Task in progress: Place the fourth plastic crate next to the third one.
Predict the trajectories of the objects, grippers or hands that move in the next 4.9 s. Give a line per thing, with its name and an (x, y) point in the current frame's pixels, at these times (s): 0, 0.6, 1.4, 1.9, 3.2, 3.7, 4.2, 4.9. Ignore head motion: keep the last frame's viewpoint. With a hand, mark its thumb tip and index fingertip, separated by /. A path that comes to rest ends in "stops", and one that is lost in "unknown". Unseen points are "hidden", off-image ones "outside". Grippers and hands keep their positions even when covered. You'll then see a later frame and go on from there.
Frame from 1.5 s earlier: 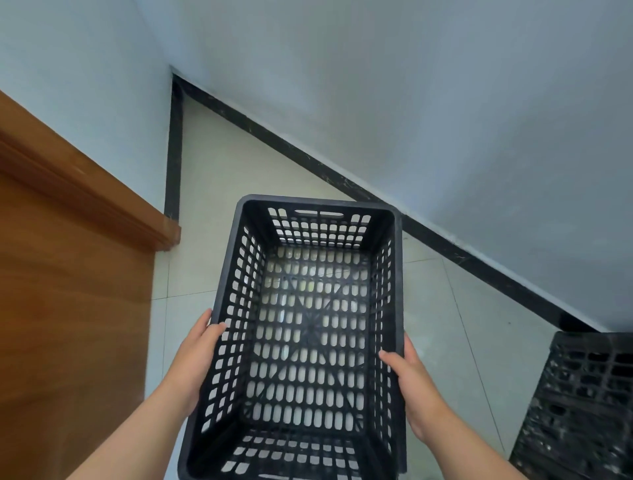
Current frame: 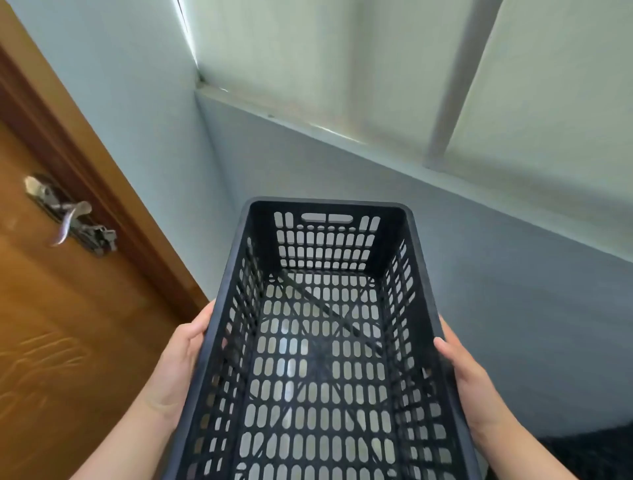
black plastic crate: (321, 351) (397, 316) hidden hidden hidden hidden hidden hidden
left hand: (211, 314)/(242, 307) (159, 190)/(239, 211) unknown
right hand: (430, 338)/(414, 305) (592, 237)/(541, 202) unknown

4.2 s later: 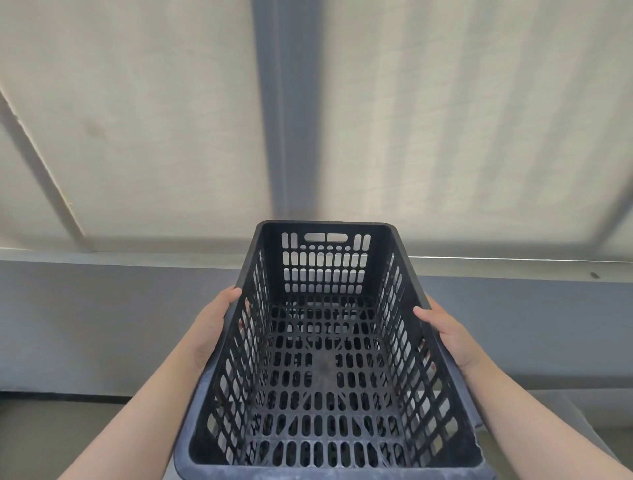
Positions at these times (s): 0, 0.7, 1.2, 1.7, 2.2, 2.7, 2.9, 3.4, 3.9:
left hand: (241, 291)/(258, 314) (239, 284)/(256, 309) (238, 293)/(249, 285) (248, 292)/(254, 282) (263, 299)/(250, 267) (266, 315)/(247, 271) (263, 316)/(247, 270) (262, 316)/(246, 270) (260, 310)/(248, 268)
right hand: (415, 310)/(398, 293) (412, 304)/(397, 288) (419, 307)/(402, 297) (422, 308)/(403, 296) (400, 311)/(417, 280) (402, 323)/(418, 276) (403, 319)/(418, 278) (403, 321)/(421, 277) (413, 318)/(421, 280)

